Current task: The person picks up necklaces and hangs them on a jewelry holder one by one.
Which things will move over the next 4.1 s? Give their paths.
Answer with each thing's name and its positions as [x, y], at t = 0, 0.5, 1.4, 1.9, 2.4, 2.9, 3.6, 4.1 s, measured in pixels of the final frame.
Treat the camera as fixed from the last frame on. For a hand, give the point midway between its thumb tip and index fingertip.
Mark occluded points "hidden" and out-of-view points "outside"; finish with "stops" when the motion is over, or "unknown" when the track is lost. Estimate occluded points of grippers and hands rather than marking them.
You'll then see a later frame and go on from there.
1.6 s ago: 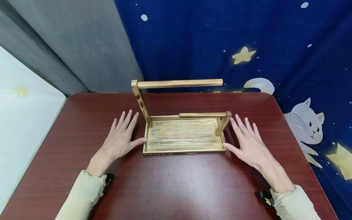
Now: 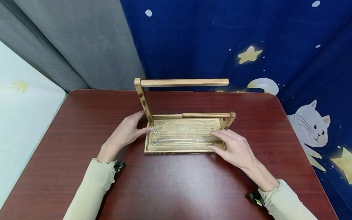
right hand: [207, 141] [202, 141] [192, 142] [190, 143] [187, 144] [184, 145] stops

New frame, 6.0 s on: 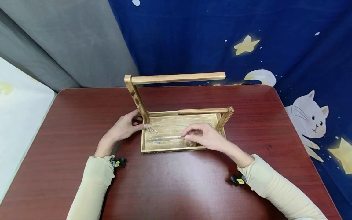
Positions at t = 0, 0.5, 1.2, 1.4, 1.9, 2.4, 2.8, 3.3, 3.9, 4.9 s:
dark silver chain necklace with pendant: [178, 139] [177, 137] [176, 135] [179, 135] [181, 131] [189, 130] [197, 127] [206, 120] [218, 112] [248, 103]
right hand: [181, 138] [182, 135] [185, 134] [187, 133] [190, 127] [198, 123] [207, 116] [216, 110] [232, 104] [265, 84]

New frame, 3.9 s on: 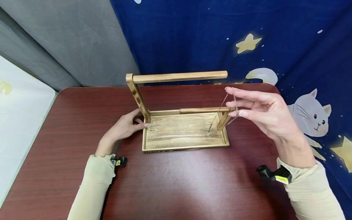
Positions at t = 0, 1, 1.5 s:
dark silver chain necklace with pendant: [220, 111] [251, 102] [244, 90]
right hand: [234, 103] [269, 82] [260, 70]

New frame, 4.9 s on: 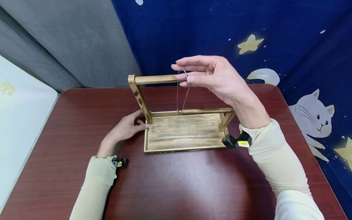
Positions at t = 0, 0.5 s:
dark silver chain necklace with pendant: [183, 92] [175, 95]
right hand: [179, 70] [165, 73]

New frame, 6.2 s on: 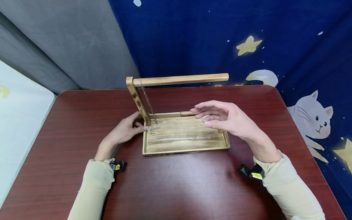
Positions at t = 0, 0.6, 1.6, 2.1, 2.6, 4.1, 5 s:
right hand: [198, 115] [202, 126] [198, 133] [196, 132] [194, 133] [190, 139] [192, 139]

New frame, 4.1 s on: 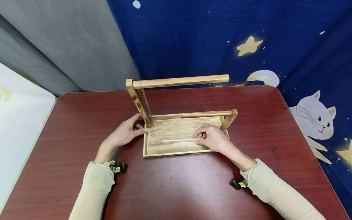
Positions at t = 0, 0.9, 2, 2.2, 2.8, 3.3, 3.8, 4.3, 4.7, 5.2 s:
thin bright silver necklace: [181, 141] [181, 141] [181, 140] [183, 140] [184, 140] [187, 140] [194, 143] [199, 138] [205, 133] [211, 129]
right hand: [191, 140] [192, 141] [194, 136] [194, 135] [193, 136] [193, 133] [195, 130] [201, 128] [207, 124] [214, 120]

